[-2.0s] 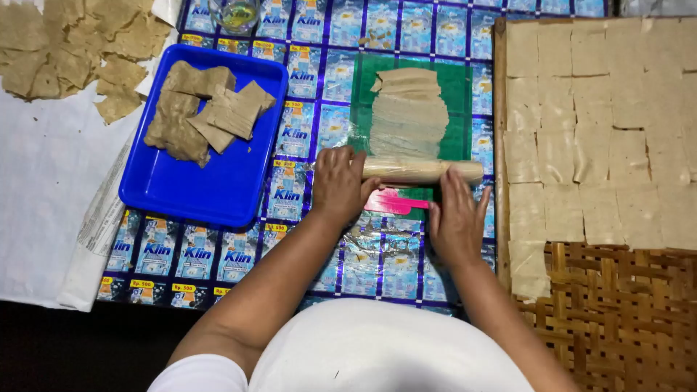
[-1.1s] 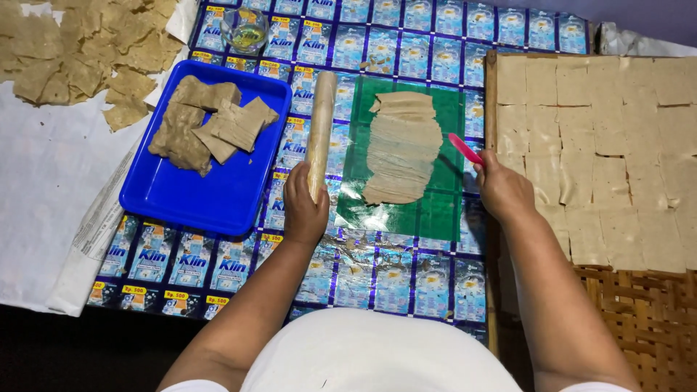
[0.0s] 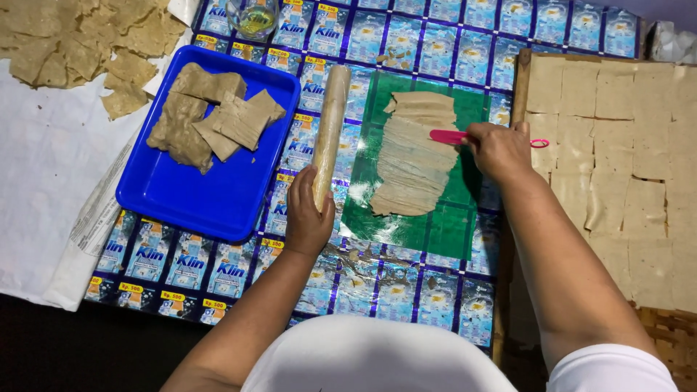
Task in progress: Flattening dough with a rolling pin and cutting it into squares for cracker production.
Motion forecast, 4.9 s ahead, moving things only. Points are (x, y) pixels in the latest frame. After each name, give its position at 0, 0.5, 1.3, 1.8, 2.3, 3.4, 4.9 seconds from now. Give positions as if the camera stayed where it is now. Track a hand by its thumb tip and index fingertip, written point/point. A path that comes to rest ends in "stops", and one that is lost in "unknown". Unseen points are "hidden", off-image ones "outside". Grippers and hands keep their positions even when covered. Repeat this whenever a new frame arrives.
pink plastic spatula: (466, 139) (419, 131) (480, 199) (450, 198) (435, 199) (437, 237) (411, 220)
left hand: (328, 194)/(317, 170) (327, 194)/(317, 170) (328, 195)/(316, 172) (329, 195)/(317, 172) (331, 196)/(315, 172) (373, 231)/(379, 220) (377, 231)/(387, 211)
right hand: (472, 145)/(474, 144) (423, 138)/(423, 133) (486, 201)/(484, 202) (455, 198)/(454, 201) (434, 206)/(440, 202) (432, 241)/(441, 243) (408, 229)/(416, 229)

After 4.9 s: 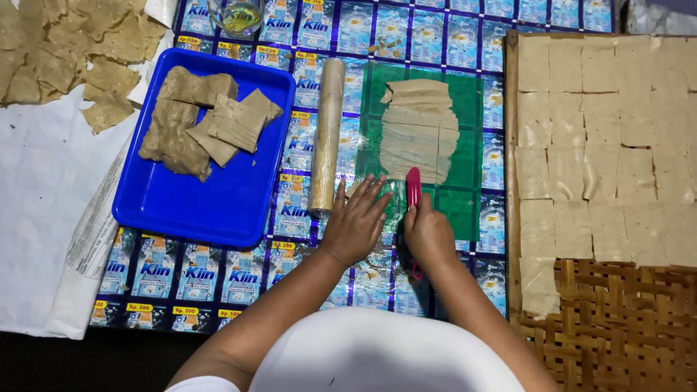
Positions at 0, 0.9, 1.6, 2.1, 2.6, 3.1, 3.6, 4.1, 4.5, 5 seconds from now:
pink plastic spatula: (414, 201) (413, 154) (461, 214) (463, 115) (476, 110) (466, 121) (486, 113) (460, 137) (439, 161) (460, 181)
tan dough sheet: (419, 131) (419, 131) (419, 131) (414, 123) (415, 92) stops
rectangular cut dough piece: hidden hidden (422, 153) (422, 153) (422, 153) (422, 153) (422, 153) (422, 153) (425, 151) (401, 170)
small crumpled dough scrap: hidden hidden hidden (432, 116) (429, 117) (447, 112) (465, 129) stops
left hand: (384, 214)/(391, 193) (384, 210)/(390, 189) (381, 204)/(386, 183) (380, 205)/(385, 184) (376, 203)/(382, 182) (371, 198)/(381, 179) (395, 171)/(406, 153) (387, 162)/(399, 153) (390, 138)/(401, 145) (371, 149)/(385, 155)
right hand: (412, 210)/(419, 210) (409, 156)/(415, 158) (471, 229)/(457, 203) (465, 111)/(463, 113) (486, 115)/(490, 112) (476, 123)/(479, 129) (497, 123)/(497, 122) (468, 140)/(469, 144) (453, 164)/(453, 167) (470, 202)/(477, 181)

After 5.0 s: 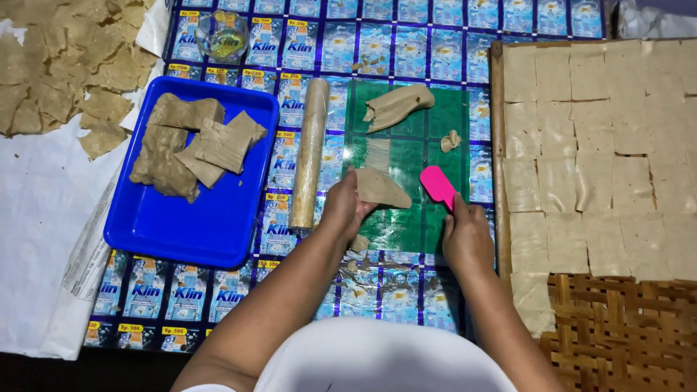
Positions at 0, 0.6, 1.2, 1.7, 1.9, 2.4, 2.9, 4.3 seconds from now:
pink plastic spatula: (446, 196) (456, 206) (456, 206) (456, 206) (456, 206) (456, 206) (456, 206) (407, 188)
rectangular cut dough piece: (381, 188) (435, 244) (568, 308) (607, 318) (607, 317) (608, 320) (611, 319) (580, 311)
ragged dough trimming: (358, 243) (358, 243) (358, 243) (358, 243) (358, 243) (358, 243) (358, 243) (361, 227)
thin dough strip: (378, 154) (378, 154) (378, 154) (378, 154) (378, 154) (378, 154) (378, 154) (389, 165)
left hand: (347, 170)/(364, 175) (423, 212)/(431, 221) (552, 284)/(560, 269) (604, 293)/(611, 282) (603, 291)/(607, 281) (603, 298)/(598, 288) (607, 296)/(604, 288) (361, 241)/(358, 233)
right hand: (449, 220)/(456, 198) (495, 244)/(459, 240) (638, 354)/(608, 330) (669, 361)/(648, 334) (663, 361)/(643, 332) (667, 361)/(653, 335) (668, 382)/(663, 361) (415, 200)/(407, 194)

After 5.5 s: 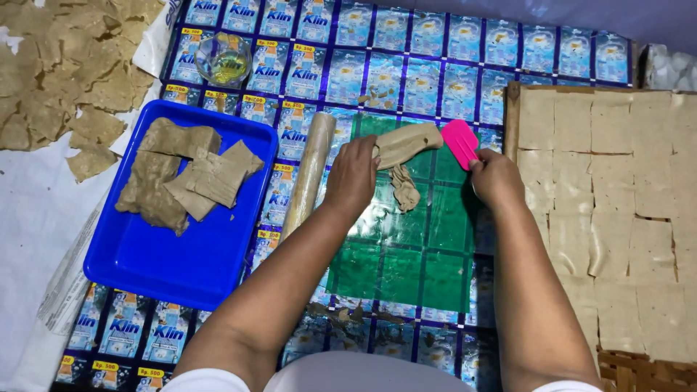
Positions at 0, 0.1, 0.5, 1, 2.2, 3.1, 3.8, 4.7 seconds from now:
pink plastic spatula: (468, 157) (456, 141) (449, 181) (430, 190) (439, 184) (416, 174) (431, 233) (399, 306)
tan dough sheet: (405, 143) (406, 140) (407, 177) (414, 182) (410, 178) (403, 186) (412, 183) (413, 182)
left hand: (377, 158)/(376, 139) (382, 152)/(381, 128) (384, 194)/(396, 180) (416, 191)/(422, 168) (404, 176)/(409, 155) (397, 195)/(409, 172) (413, 174)/(429, 154) (411, 197)/(428, 167)
right hand: (477, 164)/(475, 161) (464, 149)/(459, 145) (460, 196)/(463, 192) (426, 209)/(433, 201) (437, 198)/(439, 194) (408, 186)/(412, 172) (433, 241)/(438, 238) (394, 313)/(389, 286)

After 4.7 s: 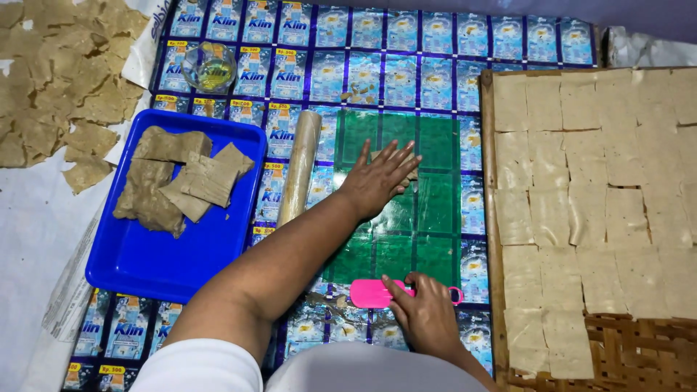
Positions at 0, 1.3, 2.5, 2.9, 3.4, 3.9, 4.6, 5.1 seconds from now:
wooden rolling pin: (297, 181) (400, 169) (399, 158) (396, 182) (394, 177) (394, 168) (395, 209) (429, 182)
tan dough sheet: (405, 174) (398, 177) (399, 172) (396, 167) (395, 167) (393, 183) (398, 177) (390, 179)
left hand: (403, 189)/(418, 158) (373, 149)/(359, 155) (363, 126)/(358, 96) (368, 170)/(361, 147) (368, 159)/(359, 138) (361, 134)/(355, 107) (366, 221)/(365, 190) (400, 216)/(396, 205)
right hand: (392, 303)/(385, 277) (431, 151)/(440, 162) (428, 121)/(440, 89) (423, 170)/(439, 144) (422, 165)/(442, 141) (418, 131)/(431, 108) (423, 223)/(427, 190) (451, 227)/(471, 201)

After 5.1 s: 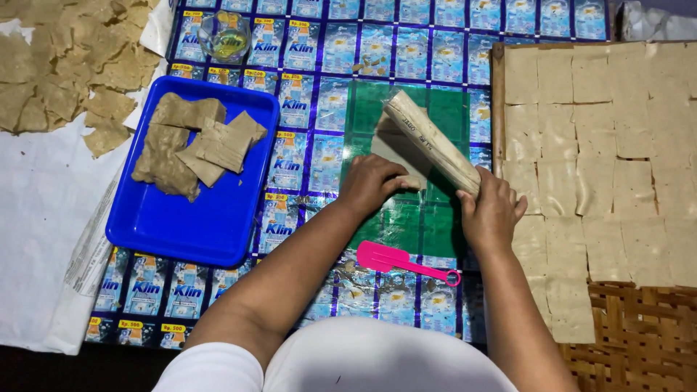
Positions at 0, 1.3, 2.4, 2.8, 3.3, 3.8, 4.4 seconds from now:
wooden rolling pin: (439, 149) (402, 182) (404, 212) (398, 151) (398, 140) (398, 188) (396, 169)
left hand: (408, 184)/(404, 174) (369, 164)/(365, 137) (362, 230)/(361, 198) (370, 116)/(359, 89) (360, 96)/(349, 62) (360, 193)/(357, 163) (368, 164)/(355, 129)
right hand: (459, 196)/(479, 170) (427, 188)/(447, 154) (424, 240)/(449, 202) (428, 128)/(440, 97) (427, 96)/(447, 67) (428, 200)/(450, 165) (423, 172)/(450, 137)

